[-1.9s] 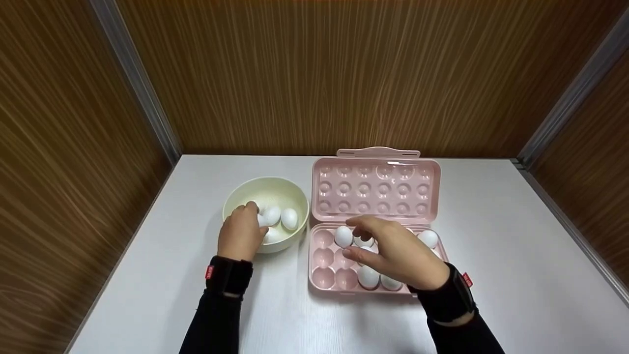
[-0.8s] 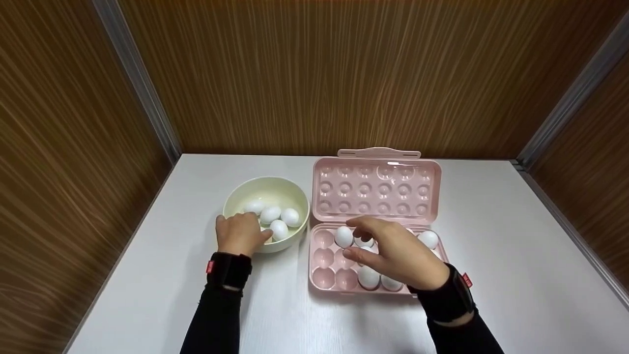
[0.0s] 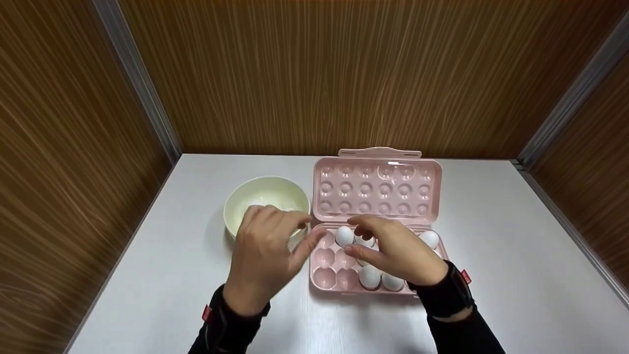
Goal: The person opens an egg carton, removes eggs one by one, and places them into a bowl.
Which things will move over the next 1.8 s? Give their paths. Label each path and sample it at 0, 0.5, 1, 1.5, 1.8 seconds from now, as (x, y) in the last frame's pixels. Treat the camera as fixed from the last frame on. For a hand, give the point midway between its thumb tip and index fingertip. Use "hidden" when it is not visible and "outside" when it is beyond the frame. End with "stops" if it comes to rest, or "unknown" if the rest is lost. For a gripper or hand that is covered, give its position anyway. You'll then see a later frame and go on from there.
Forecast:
left hand: (323, 224) (346, 252) (350, 256) stops

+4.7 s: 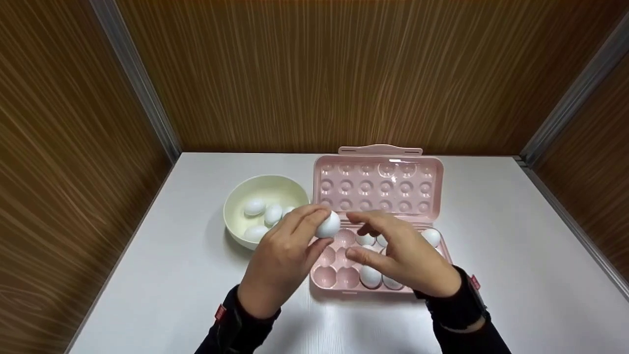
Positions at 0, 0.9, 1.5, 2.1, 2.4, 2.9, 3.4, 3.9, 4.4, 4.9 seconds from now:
white egg: (327, 224) (284, 226) (267, 227) hidden hidden hidden hidden (245, 221) stops
left hand: (336, 225) (272, 220) (274, 230) (274, 232) (274, 232) (276, 222) (313, 212) (329, 225) (335, 230) (336, 231)
right hand: (353, 231) (355, 234) (355, 234) (355, 231) (355, 231) (358, 234) (355, 246) (365, 264) (363, 272) (364, 266)

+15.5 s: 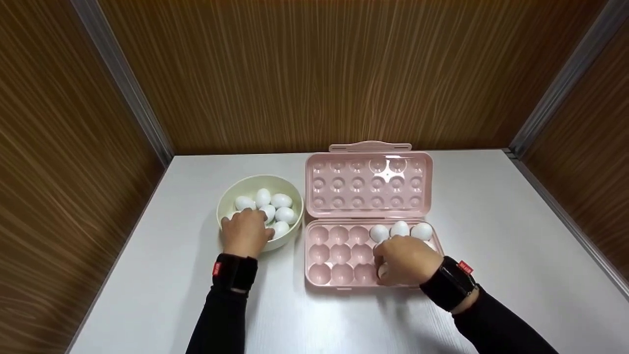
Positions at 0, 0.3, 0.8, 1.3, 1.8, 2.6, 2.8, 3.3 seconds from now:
white egg: (384, 270) (388, 264) (364, 255) (354, 262) (288, 221) hidden hidden hidden
left hand: (274, 227) (278, 219) (338, 238) (375, 258) (302, 219) (267, 217) (269, 219) (276, 215)
right hand: (390, 272) (389, 262) (369, 252) (360, 241) (385, 241) (385, 252) stops

